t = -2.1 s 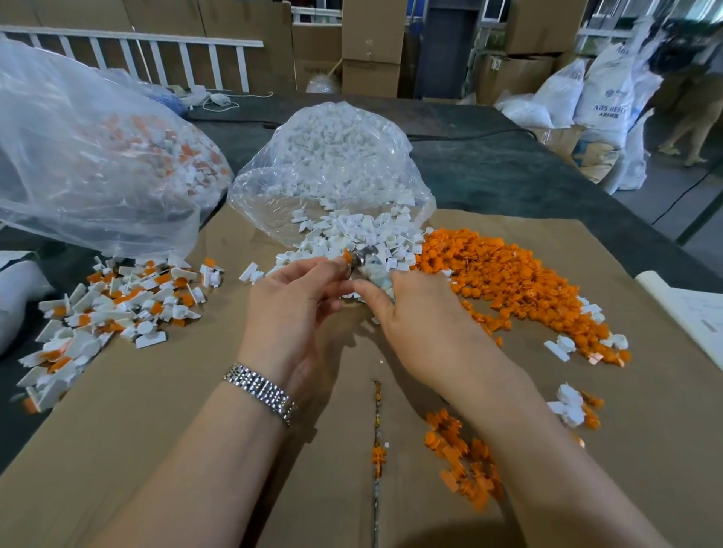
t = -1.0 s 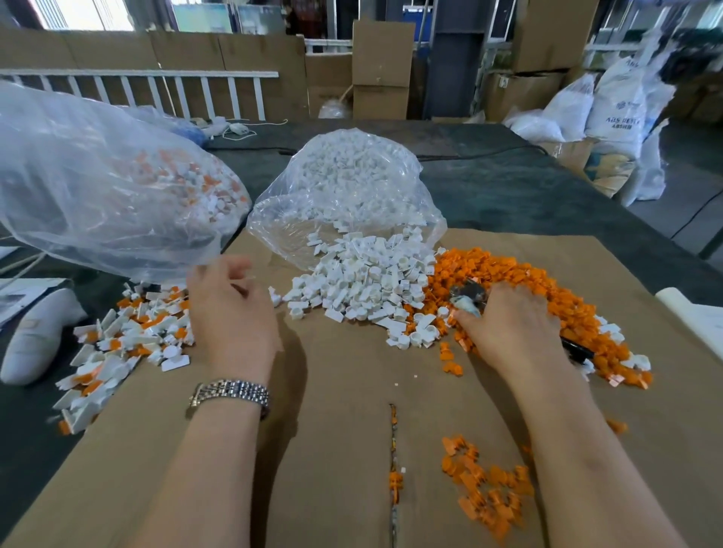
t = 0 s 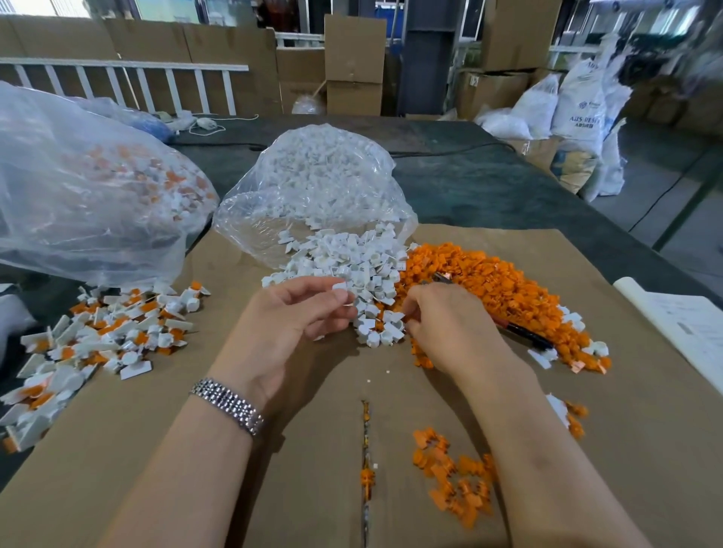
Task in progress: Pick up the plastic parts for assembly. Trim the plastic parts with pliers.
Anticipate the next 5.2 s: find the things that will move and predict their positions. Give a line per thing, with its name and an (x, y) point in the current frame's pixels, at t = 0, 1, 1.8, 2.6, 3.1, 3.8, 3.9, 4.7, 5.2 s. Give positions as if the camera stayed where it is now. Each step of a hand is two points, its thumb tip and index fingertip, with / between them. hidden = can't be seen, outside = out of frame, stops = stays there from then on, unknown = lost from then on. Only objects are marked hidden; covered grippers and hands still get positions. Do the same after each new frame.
orange plastic insert: hidden hidden (370, 291) (357, 280) (358, 286) (348, 275) (349, 276) (349, 285) (337, 280)
left hand: (344, 297)/(346, 287) (316, 317)/(320, 312) (338, 301)/(347, 286) (348, 295)/(352, 273) (353, 296)/(357, 278) (341, 286)/(345, 266) (338, 288)/(342, 273) (342, 289)/(343, 286) (331, 286)/(327, 280)
right hand: (418, 313)/(406, 309) (410, 297)/(411, 295) (376, 282)/(374, 278) (366, 279)/(364, 278) (364, 284)/(364, 283) (352, 293)/(356, 252) (352, 293)/(348, 259) (353, 295)/(350, 275) (437, 311)/(473, 312)

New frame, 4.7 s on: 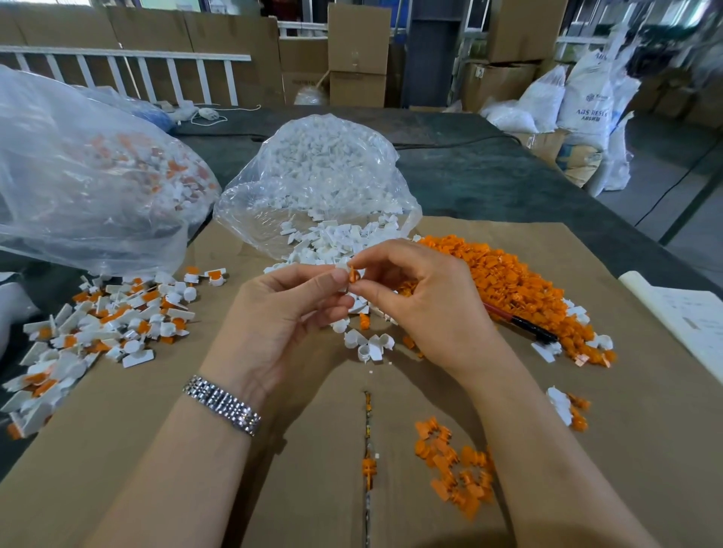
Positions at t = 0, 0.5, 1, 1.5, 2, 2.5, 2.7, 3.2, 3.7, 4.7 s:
pliers with red and black handles: (479, 306) (466, 310) (413, 302) (381, 321) (374, 313) (433, 283) (459, 300) (450, 311) stops
white plastic clip: (348, 275) (335, 272) (328, 261) (329, 263) (324, 263) (322, 266) (331, 275) (334, 290) (345, 280) (288, 273)
orange plastic insert: (352, 275) (340, 270) (333, 259) (333, 260) (329, 259) (330, 264) (338, 273) hidden hidden hidden
left hand: (345, 279)/(346, 276) (334, 276)/(330, 270) (328, 262)/(326, 261) (328, 267)/(327, 264) (321, 265)/(320, 267) (314, 259)/(320, 268) (325, 264)/(328, 266) (334, 278)/(343, 291) (342, 290)/(349, 286) (297, 277)/(284, 274)
right hand: (356, 286)/(353, 265) (440, 303)/(477, 305) (395, 284)/(388, 307) (349, 295)/(367, 332) (329, 280)/(365, 326) (405, 249)/(408, 293) (427, 285)/(452, 297) (405, 295)/(418, 271) (359, 290)/(355, 289) (369, 285)/(363, 270)

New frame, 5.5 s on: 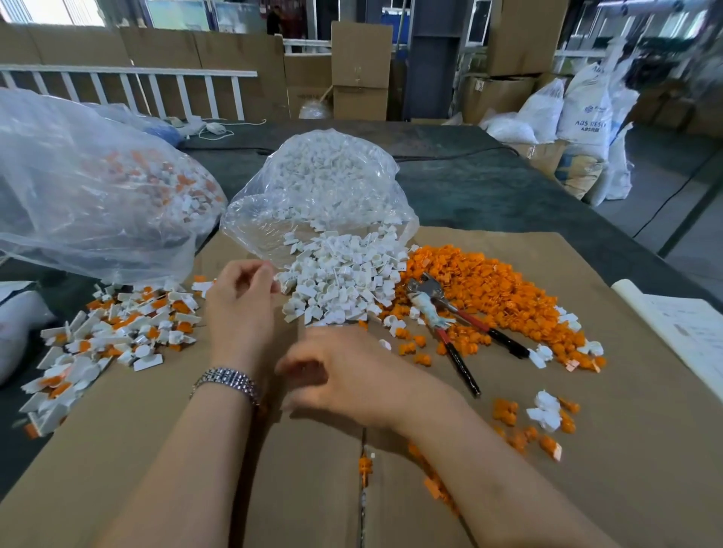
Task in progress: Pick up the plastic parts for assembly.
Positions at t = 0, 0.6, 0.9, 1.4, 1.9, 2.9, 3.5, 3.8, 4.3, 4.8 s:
white plastic clip: hidden hidden (303, 301) (340, 299) (342, 294) (350, 290) (357, 290) (359, 282) stops
orange plastic insert: (263, 409) (305, 354) (325, 329) (356, 288) (353, 296) (360, 285) (368, 288) (371, 280) stops
left hand: (265, 268)/(275, 268) (296, 314)/(294, 301) (304, 303)/(302, 296) (336, 295)/(344, 296) (336, 300)/(350, 296) (351, 302)/(356, 283) (354, 291)/(361, 287) stops
right hand: (280, 402)/(276, 371) (278, 377)/(279, 373) (340, 311)/(344, 307) (362, 278)/(360, 279) (354, 288)/(353, 290) (360, 288)/(364, 274) (371, 294)/(366, 280) (370, 287)/(366, 273) (372, 287)/(370, 267) (406, 275)/(406, 260)

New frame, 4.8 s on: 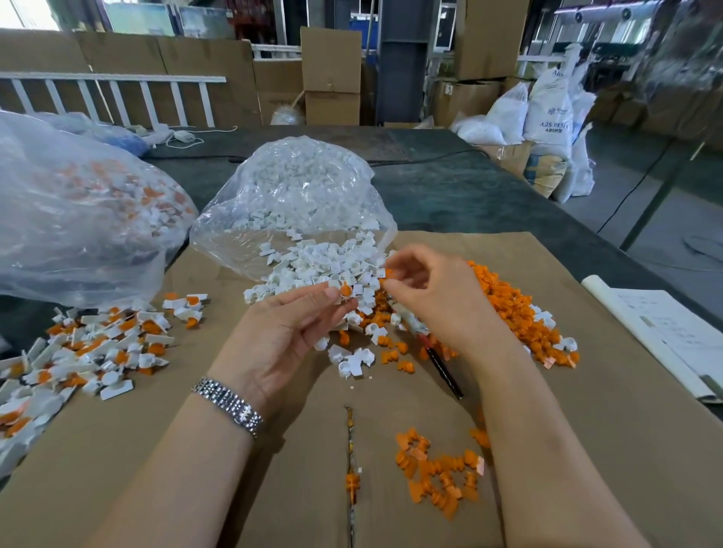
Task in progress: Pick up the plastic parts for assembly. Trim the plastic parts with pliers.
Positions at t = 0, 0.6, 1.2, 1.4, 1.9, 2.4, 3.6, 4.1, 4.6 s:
pliers with red and black handles: (432, 330) (432, 330) (432, 330) (432, 330) (432, 330) (427, 327) (371, 336) (356, 332) (369, 326)
white plastic clip: (337, 290) (344, 293) (339, 289) (339, 289) (340, 291) (327, 293) (312, 286) (300, 277) (305, 282)
orange plastic insert: (346, 290) (351, 294) (345, 290) (346, 290) (349, 294) (332, 292) (318, 283) (303, 273) (309, 278)
left hand: (336, 300)/(342, 294) (342, 296)/(349, 295) (337, 294)/(331, 286) (336, 295)/(333, 288) (341, 303)/(342, 299) (331, 296)/(328, 295) (320, 286)/(313, 285) (301, 281)/(297, 283) (307, 287)/(308, 289)
right hand: (385, 283)/(385, 267) (350, 302)/(346, 284) (424, 321)/(456, 323) (385, 291)/(392, 272) (354, 301)/(349, 288) (411, 320)/(452, 328) (334, 322)/(364, 346) (319, 313)/(353, 355) (338, 304)/(350, 343)

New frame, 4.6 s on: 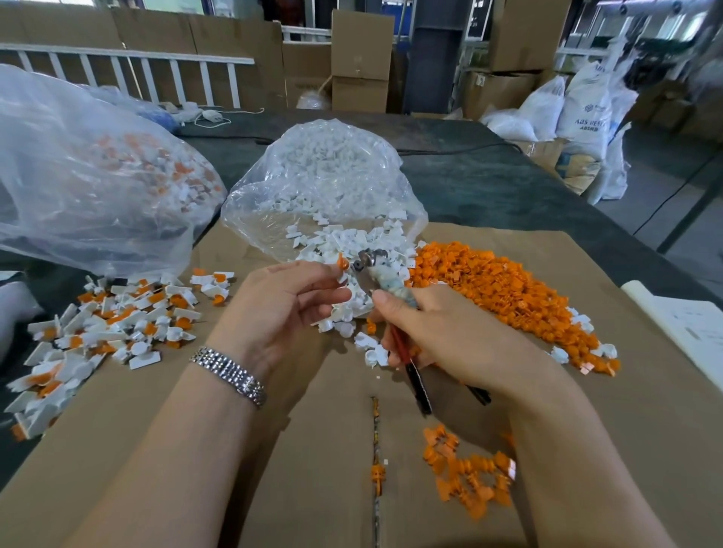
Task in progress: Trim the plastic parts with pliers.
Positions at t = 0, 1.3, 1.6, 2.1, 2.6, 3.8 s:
pliers with red and black handles: (407, 315) (418, 277) (413, 311) (399, 326) (391, 328) (458, 324)
white plastic clip: (338, 266) (364, 280) (344, 262) (341, 271) (336, 274) (356, 304)
orange plastic insert: (342, 262) (369, 280) (349, 260) (346, 269) (341, 270) hidden
left hand: (340, 271)/(340, 273) (362, 283)/(354, 286) (346, 263)/(340, 263) (342, 273)/(340, 274) (337, 271)/(334, 275) (358, 305)/(354, 312)
right hand: (373, 291)/(380, 332) (382, 268)/(385, 279) (375, 292)/(392, 337) (351, 298)/(381, 343) (351, 287)/(370, 343) (365, 308)/(359, 306)

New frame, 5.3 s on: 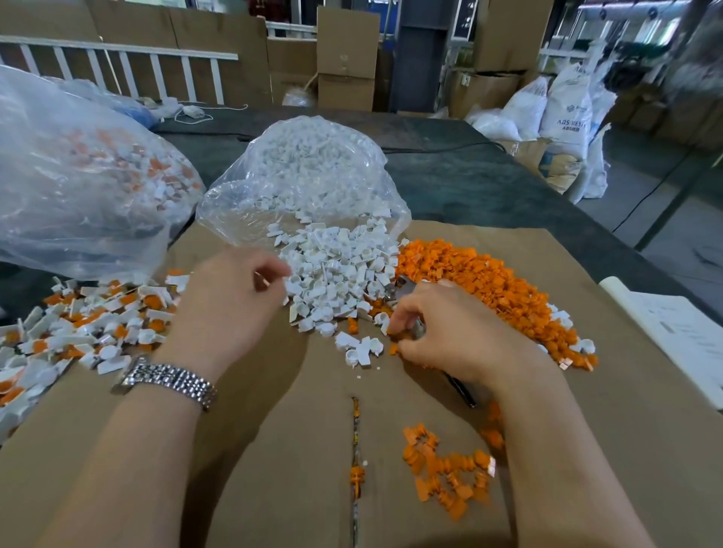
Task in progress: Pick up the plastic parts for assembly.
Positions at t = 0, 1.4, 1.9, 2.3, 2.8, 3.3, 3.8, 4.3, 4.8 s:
white plastic clip: hidden (348, 271) (364, 273) (354, 264) (350, 263) (344, 269) (348, 275) (342, 268) (337, 268)
orange plastic insert: (394, 348) (360, 272) (361, 269) (362, 266) (360, 271) (352, 269) (355, 275) (352, 271) (349, 273)
left hand: (277, 275)/(290, 273) (361, 295)/(353, 255) (363, 291)/(370, 260) (343, 271)/(354, 255) (348, 276)/(348, 260) (346, 271)/(340, 263) (349, 278)/(343, 269) (343, 280)/(339, 280) (340, 283)/(332, 283)
right hand: (396, 336)/(385, 329) (368, 268)/(368, 272) (370, 272)/(379, 278) (363, 278)/(364, 245) (359, 285)/(356, 263) (364, 271)/(362, 264) (366, 277)/(362, 274) (351, 280)/(354, 263) (350, 284)/(350, 262)

